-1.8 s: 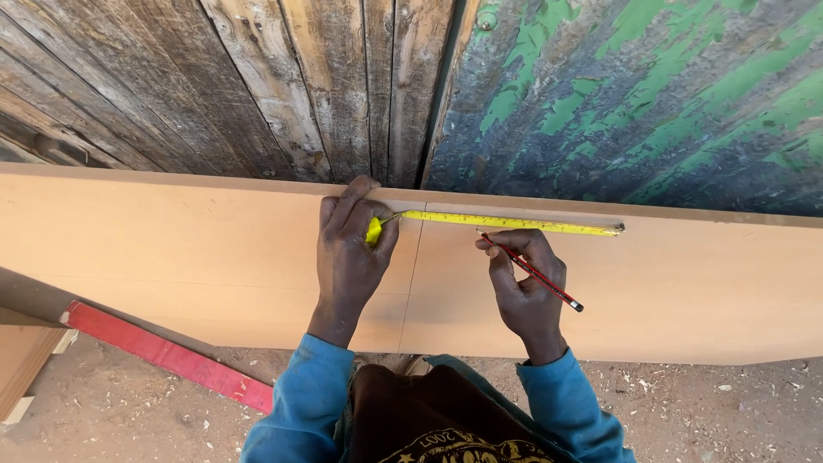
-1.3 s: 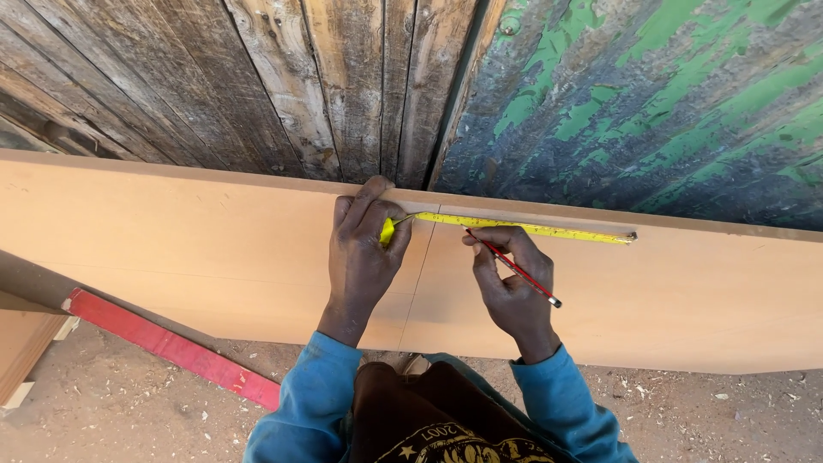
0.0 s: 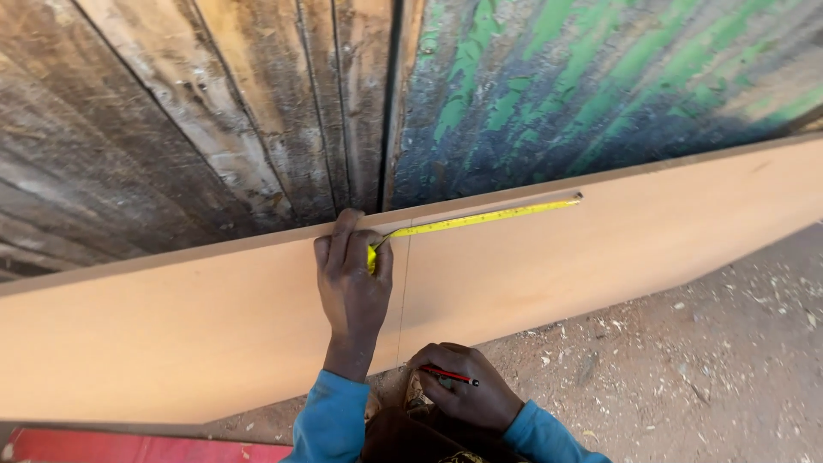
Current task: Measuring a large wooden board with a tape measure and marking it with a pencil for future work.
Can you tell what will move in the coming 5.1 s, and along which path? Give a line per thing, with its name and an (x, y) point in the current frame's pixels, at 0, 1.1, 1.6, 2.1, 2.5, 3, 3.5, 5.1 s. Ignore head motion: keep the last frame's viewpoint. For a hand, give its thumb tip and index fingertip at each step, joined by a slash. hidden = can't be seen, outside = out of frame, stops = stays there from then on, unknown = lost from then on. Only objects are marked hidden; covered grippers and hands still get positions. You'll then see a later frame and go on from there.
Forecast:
yellow tape measure: (372, 258) (366, 261) (443, 317) (503, 360) (542, 388) (501, 378) (489, 381) outside
red and black pencil: (450, 376) (492, 432) (607, 404) (703, 381) (697, 397) (677, 384) (645, 436) (631, 441)
right hand: (423, 374)/(411, 369) (466, 428)/(459, 424) unknown

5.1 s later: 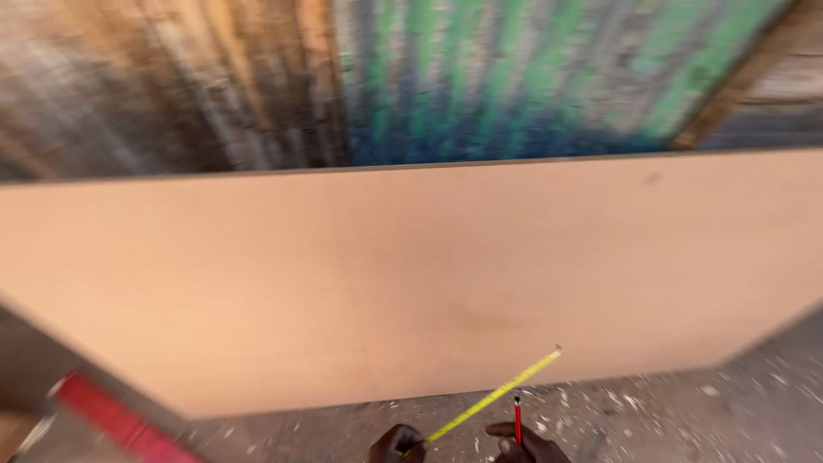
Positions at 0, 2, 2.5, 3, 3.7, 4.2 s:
yellow tape measure: (409, 450) (518, 404) (428, 368) stops
red and black pencil: (518, 422) (630, 401) (563, 360) (552, 365) stops
right hand: (505, 437)/(492, 427) (616, 389)/(614, 390) (554, 352)/(554, 356) (544, 357)/(543, 357) stops

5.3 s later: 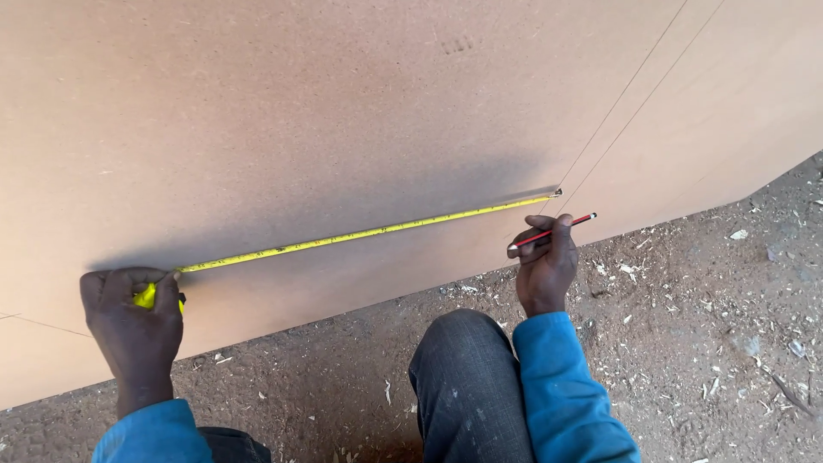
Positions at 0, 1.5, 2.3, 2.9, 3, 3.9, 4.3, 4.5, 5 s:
yellow tape measure: (148, 296) (147, 292) (151, 291) (152, 290) (152, 289) (155, 286) (155, 288) (156, 286) (161, 285)
red and black pencil: (552, 231) (511, 226) (508, 228) (432, 247) (416, 250) (399, 248) (399, 251) (396, 253) (368, 262)
right hand: (569, 221)/(530, 220) (478, 215)/(476, 213) (479, 220)/(473, 218) (397, 241)/(395, 236) (382, 244)/(378, 239) (366, 237)/(362, 233) (366, 241)/(360, 236) (363, 245)/(355, 241) (334, 256)/(328, 250)

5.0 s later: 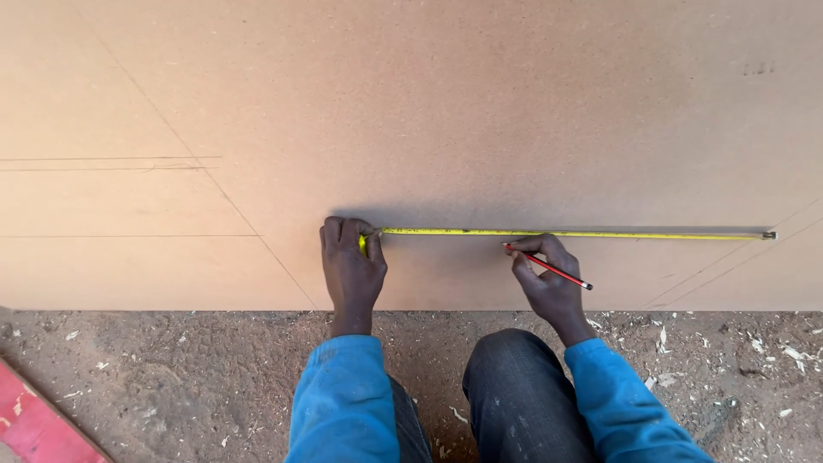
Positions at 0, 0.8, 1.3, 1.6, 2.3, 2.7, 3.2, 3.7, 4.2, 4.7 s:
yellow tape measure: (364, 243) (364, 243) (365, 242) (368, 243) (359, 245) (251, 256) stops
red and black pencil: (549, 268) (452, 264) (454, 265) (478, 260) (472, 245) (472, 243) (474, 244) (475, 244) (469, 250) (452, 259)
left hand: (374, 237)/(369, 236) (375, 239)/(366, 241) (374, 237)/(368, 239) (377, 238)/(371, 239) (374, 241)/(365, 240) (274, 246)/(260, 243) (263, 239)/(252, 239) stops
right hand: (514, 254)/(511, 247) (426, 249)/(419, 243) (425, 249)/(419, 243) (439, 253)/(438, 256) (438, 237)/(450, 250) (439, 238)/(448, 252) (436, 237)/(444, 251) (436, 238)/(444, 250) (435, 241)/(437, 250) (426, 258)/(417, 250)

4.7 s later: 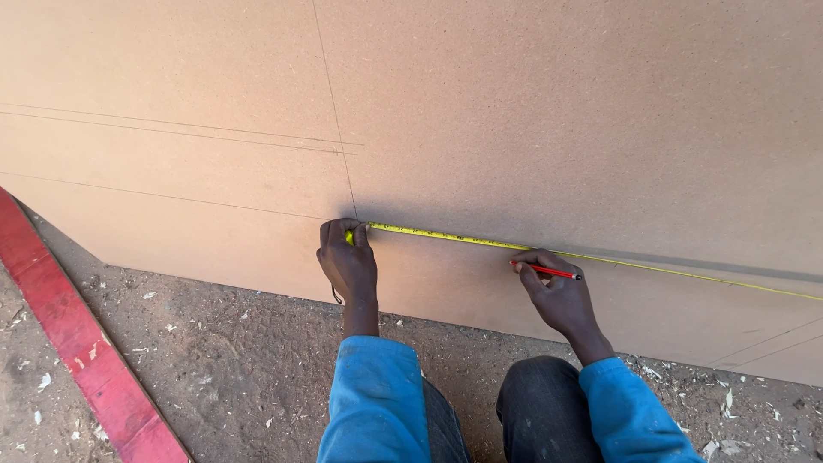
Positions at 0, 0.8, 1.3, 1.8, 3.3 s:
red and black pencil: (547, 270) (541, 258) (525, 257) (504, 255) (445, 249)
right hand: (521, 266)/(512, 258) (511, 251)/(505, 241) (496, 250)/(492, 241) (480, 247)/(475, 238) (424, 243)/(418, 235)

